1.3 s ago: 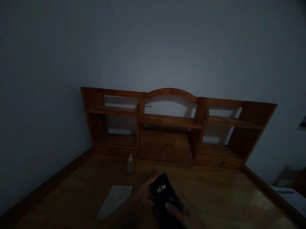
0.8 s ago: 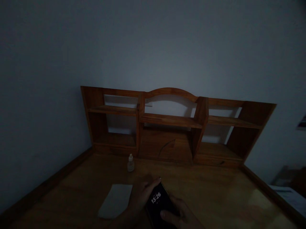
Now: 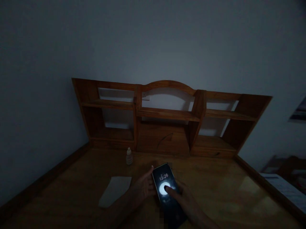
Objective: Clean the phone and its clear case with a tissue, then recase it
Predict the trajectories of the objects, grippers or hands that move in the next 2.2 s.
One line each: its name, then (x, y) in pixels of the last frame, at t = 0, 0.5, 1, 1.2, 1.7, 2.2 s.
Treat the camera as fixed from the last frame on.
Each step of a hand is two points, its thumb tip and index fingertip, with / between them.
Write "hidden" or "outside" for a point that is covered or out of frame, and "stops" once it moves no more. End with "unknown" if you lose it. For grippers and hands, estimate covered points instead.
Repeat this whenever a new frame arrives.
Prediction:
left hand: (154, 166)/(161, 176) (153, 167)/(159, 177) (154, 169)/(158, 168) stops
right hand: (168, 186)/(164, 185) (167, 189)/(165, 188) (166, 189)/(163, 188) (166, 191)/(165, 182) (166, 196)/(171, 167) (167, 200)/(170, 167)

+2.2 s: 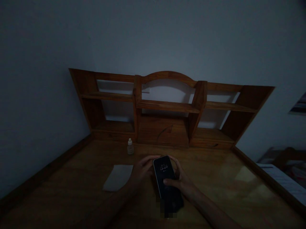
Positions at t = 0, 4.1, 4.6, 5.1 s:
right hand: (166, 184)/(170, 156) (166, 181)/(170, 169) stops

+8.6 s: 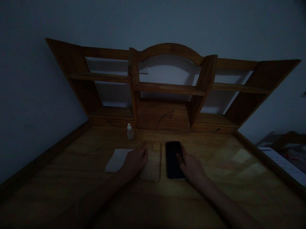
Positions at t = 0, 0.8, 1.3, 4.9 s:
black smartphone: (175, 160) (174, 164) (165, 160) (165, 160)
clear phone case: (151, 162) (150, 162) (138, 171) (138, 171)
white dropper cap: (129, 127) (129, 127) (129, 127) (128, 119)
left hand: (146, 151)/(147, 141) (146, 151)/(148, 143) (116, 117)/(119, 114) unknown
right hand: (179, 155)/(181, 145) (177, 154)/(179, 144) (175, 153)/(173, 142) (128, 115)/(129, 116)

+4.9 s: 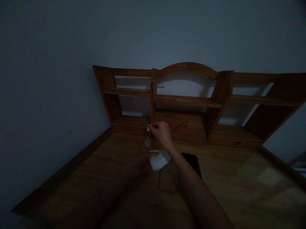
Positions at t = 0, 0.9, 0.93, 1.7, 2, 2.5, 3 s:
white tissue: hidden (164, 157) (164, 157) (165, 165) (165, 167) stops
white dropper cap: (149, 128) (162, 137) (162, 137) (159, 130) (150, 127) (150, 128) (148, 135)
right hand: (149, 125)/(149, 126) (163, 134)/(163, 137) (163, 134)/(163, 137) (161, 127)/(160, 130) (152, 125)/(150, 126) (152, 125)/(150, 127) (149, 132)/(149, 133)

